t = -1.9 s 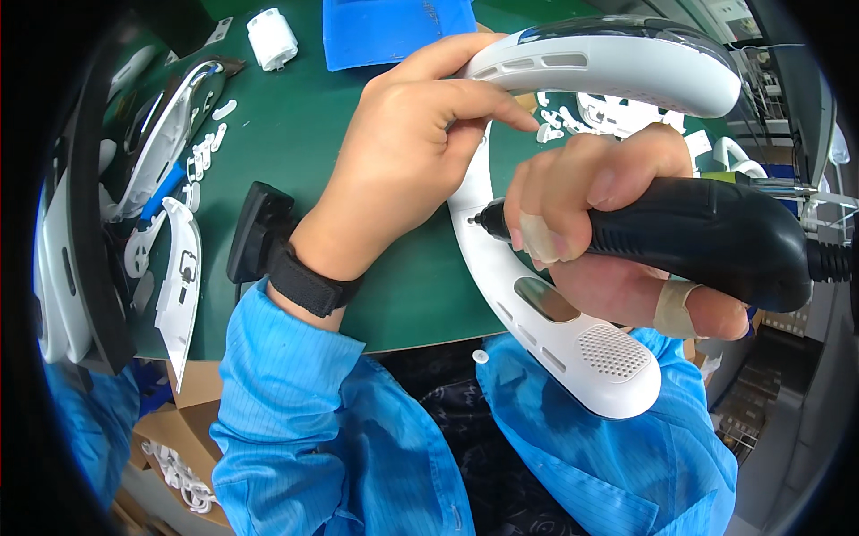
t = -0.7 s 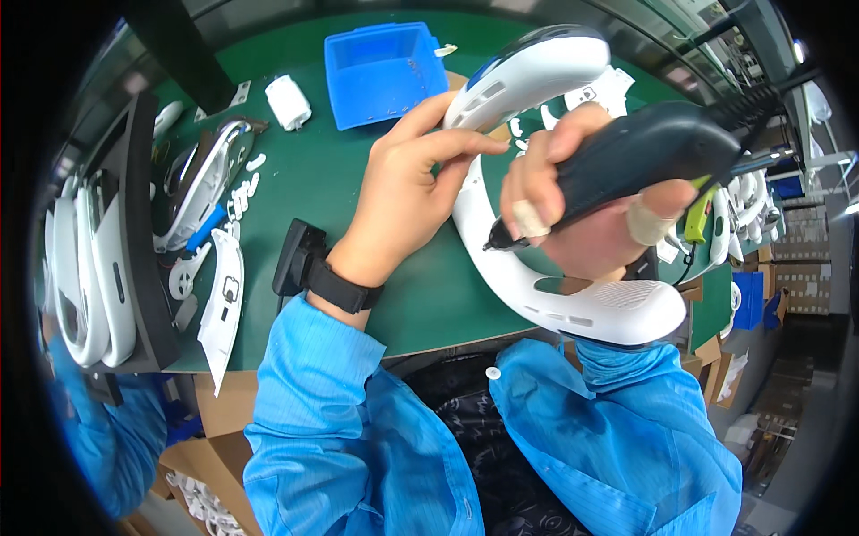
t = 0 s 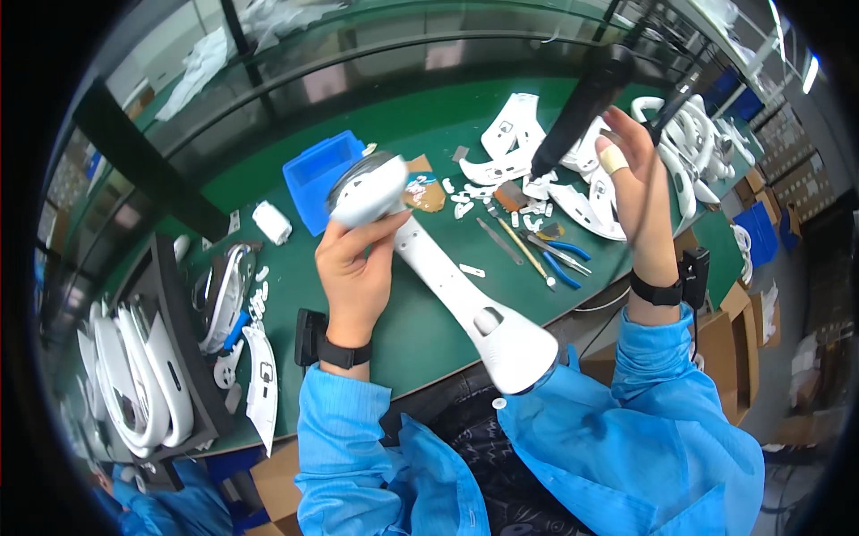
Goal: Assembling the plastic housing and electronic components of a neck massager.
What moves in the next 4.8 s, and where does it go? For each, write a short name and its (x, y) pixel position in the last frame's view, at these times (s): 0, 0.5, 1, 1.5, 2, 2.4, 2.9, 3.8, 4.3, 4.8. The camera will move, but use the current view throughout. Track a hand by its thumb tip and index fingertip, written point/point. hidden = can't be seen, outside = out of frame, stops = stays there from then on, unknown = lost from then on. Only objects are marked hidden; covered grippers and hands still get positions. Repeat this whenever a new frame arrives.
white U-shaped neck massager: (432, 265) (588, 371) (693, 397) (586, 461) (564, 445) hidden hidden hidden hidden hidden
black electric screwdriver: (580, 114) (605, 124) stops
left hand: (393, 233)/(403, 216) (548, 362)/(563, 349) (498, 328)/(523, 295) (439, 316)/(485, 272) (433, 321)/(483, 276) (435, 323)/(484, 278) outside (378, 483)/(365, 483) unknown
right hand: (611, 141)/(615, 115) (640, 385)/(580, 369) (706, 425)/(689, 413) (573, 470)/(575, 475) (551, 453)/(552, 455) (567, 446)/(565, 452) (610, 359)/(608, 360) (325, 457)/(321, 453) (310, 452)/(307, 446) (313, 455)/(308, 448)

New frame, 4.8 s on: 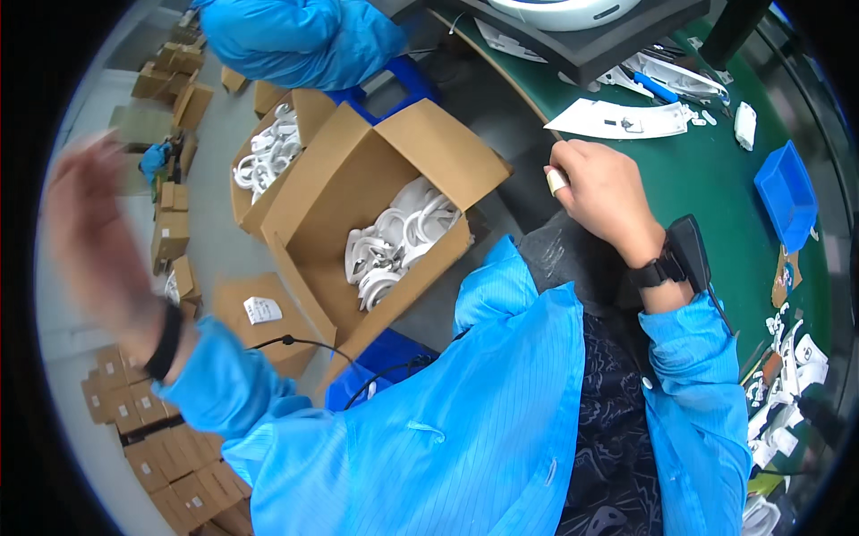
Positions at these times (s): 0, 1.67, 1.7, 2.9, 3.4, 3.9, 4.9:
white U-shaped neck massager: hidden (432, 220) (432, 219) (360, 229) (470, 263) (693, 397) (685, 231)
left hand: (164, 141)/(178, 101) (450, 234)/(438, 226) (450, 234)/(438, 226) (335, 198)/(337, 199) (395, 169)/(409, 166) (713, 261)/(714, 172) (747, 251)/(738, 256)
right hand: (564, 173)/(572, 168) (636, 209)/(632, 201) (637, 210)/(633, 201) (596, 168)/(592, 159) (572, 290)/(605, 174) (782, 399)/(781, 351) (715, 343)/(734, 327)

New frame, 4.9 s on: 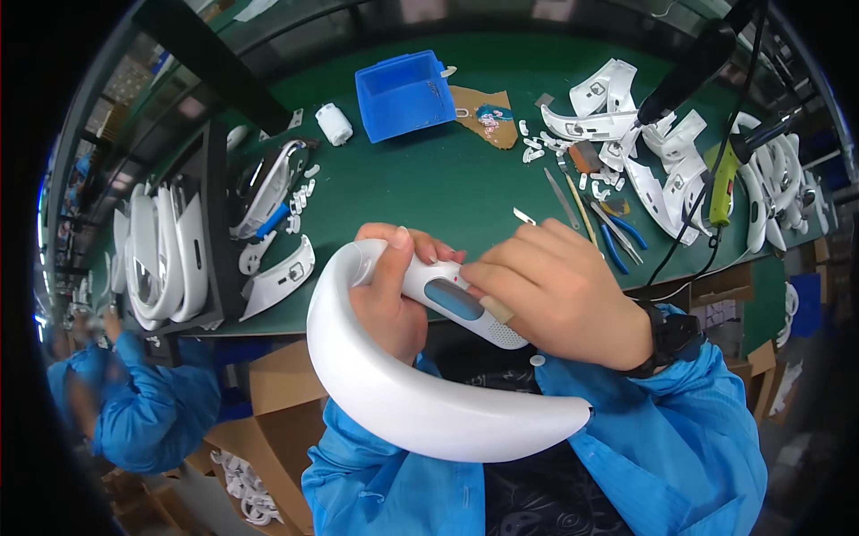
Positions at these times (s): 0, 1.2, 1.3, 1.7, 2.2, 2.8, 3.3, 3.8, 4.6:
white U-shaped neck massager: (342, 335) (370, 321) (372, 323) (389, 323) (377, 330) (343, 322) (364, 323) (376, 329) (384, 334)
left hand: (401, 234)/(409, 241) (427, 249)/(431, 261) (427, 249)/(431, 261) (433, 249)/(432, 260) (430, 258)/(432, 268) (423, 259)/(432, 268) (433, 264)/(437, 276) (442, 266)/(444, 278) (444, 271)/(444, 279)
right hand: (498, 298)/(485, 274) (495, 298)/(497, 286) (495, 300)/(498, 288) (496, 309)/(502, 301) (492, 299)/(491, 290) (493, 323)/(496, 313) (490, 324)/(490, 313) (501, 327)/(505, 317) (491, 334)/(499, 327)

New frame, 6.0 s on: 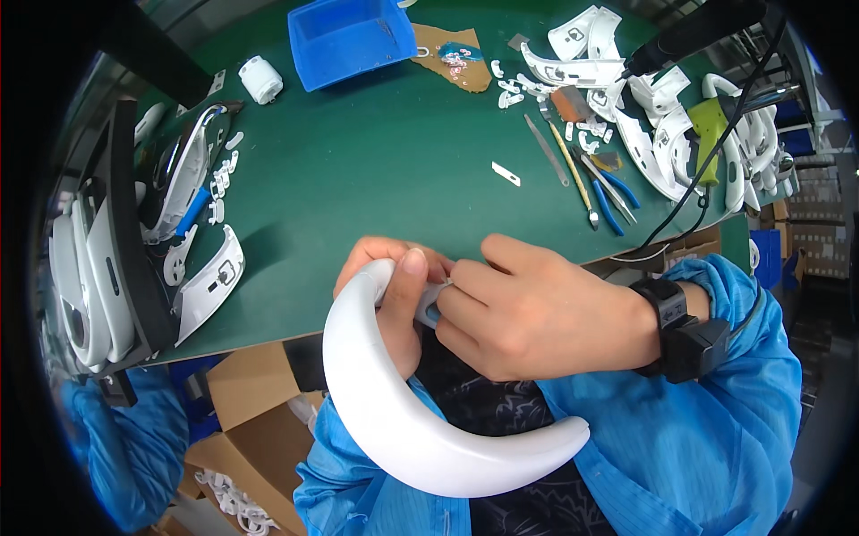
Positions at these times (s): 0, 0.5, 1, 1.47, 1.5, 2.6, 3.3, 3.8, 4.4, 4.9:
white U-shaped neck massager: (353, 355) (359, 358) (368, 352) (374, 350) (373, 350) (317, 274) (453, 182) (436, 181) (428, 170) (441, 177)
left hand: (414, 253)/(415, 264) (408, 255)/(413, 267) (408, 255)/(417, 264) (410, 255)/(420, 264) (411, 254)/(419, 263) (387, 207)/(398, 226) (437, 122)/(372, 37) (474, 83)/(460, 57) (470, 61)/(438, 48) (445, 65)/(440, 55)
right hand: (482, 325)/(490, 317) (491, 251)/(488, 238) (482, 67)/(471, 58) (464, 71)/(460, 68) (464, 72)/(461, 68) (526, 136)/(500, 123) (520, 317)/(508, 288) (511, 302)/(494, 261) (550, 213)/(541, 157) (685, 174)/(679, 132)

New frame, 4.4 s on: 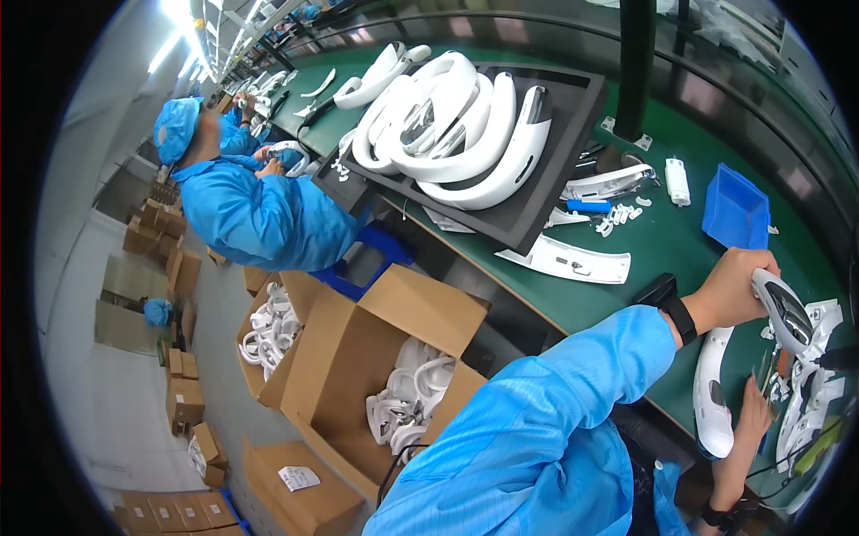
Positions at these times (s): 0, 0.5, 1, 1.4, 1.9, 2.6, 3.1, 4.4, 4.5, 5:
white U-shaped neck massager: (718, 338) (726, 349) (733, 327) (721, 345) (722, 340) (718, 357) (714, 352) (718, 344) (722, 352) (721, 340)
black electric screwdriver: hidden hidden hidden (831, 361) (812, 346) (793, 364) (811, 363) (839, 367) (826, 384) (808, 355)
left hand: (776, 303)/(772, 284) (770, 298)/(771, 291) (765, 284)/(761, 278) (769, 295)/(767, 284) (763, 293)/(778, 271) (772, 306)/(769, 290) (766, 308)/(765, 291) (770, 299)/(766, 288) (772, 309)/(770, 292) (771, 285)/(765, 277)
right hand: (727, 415)/(752, 380) (799, 442)/(813, 417) unknown

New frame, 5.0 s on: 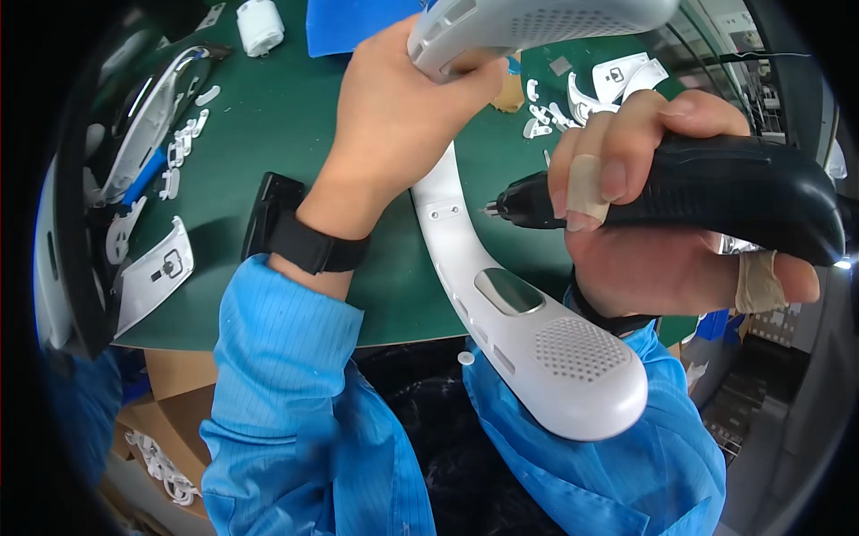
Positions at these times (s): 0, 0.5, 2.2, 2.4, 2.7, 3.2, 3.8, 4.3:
white U-shaped neck massager: (440, 198) (438, 204) (417, 192) (394, 147) (437, 190) (434, 210) stops
black electric screwdriver: (678, 190) (641, 203) (763, 137) (741, 141) (715, 192) (637, 220) (621, 238) (609, 233)
left hand: (498, 64)/(479, 56) (506, 76)/(481, 60) (474, 84)/(455, 67) (412, 23)/outside (480, 59)/(474, 29) (491, 69)/(485, 60) (490, 71)/(489, 63) (499, 80)/(483, 50)
right hand: (810, 296)/(688, 65) (768, 338)/(615, 87) (843, 237)/(805, 82) (831, 240)/(778, 81) (814, 300)/(740, 91) (742, 356)/(591, 128) (726, 404)/(560, 199) (731, 401)/(550, 204)

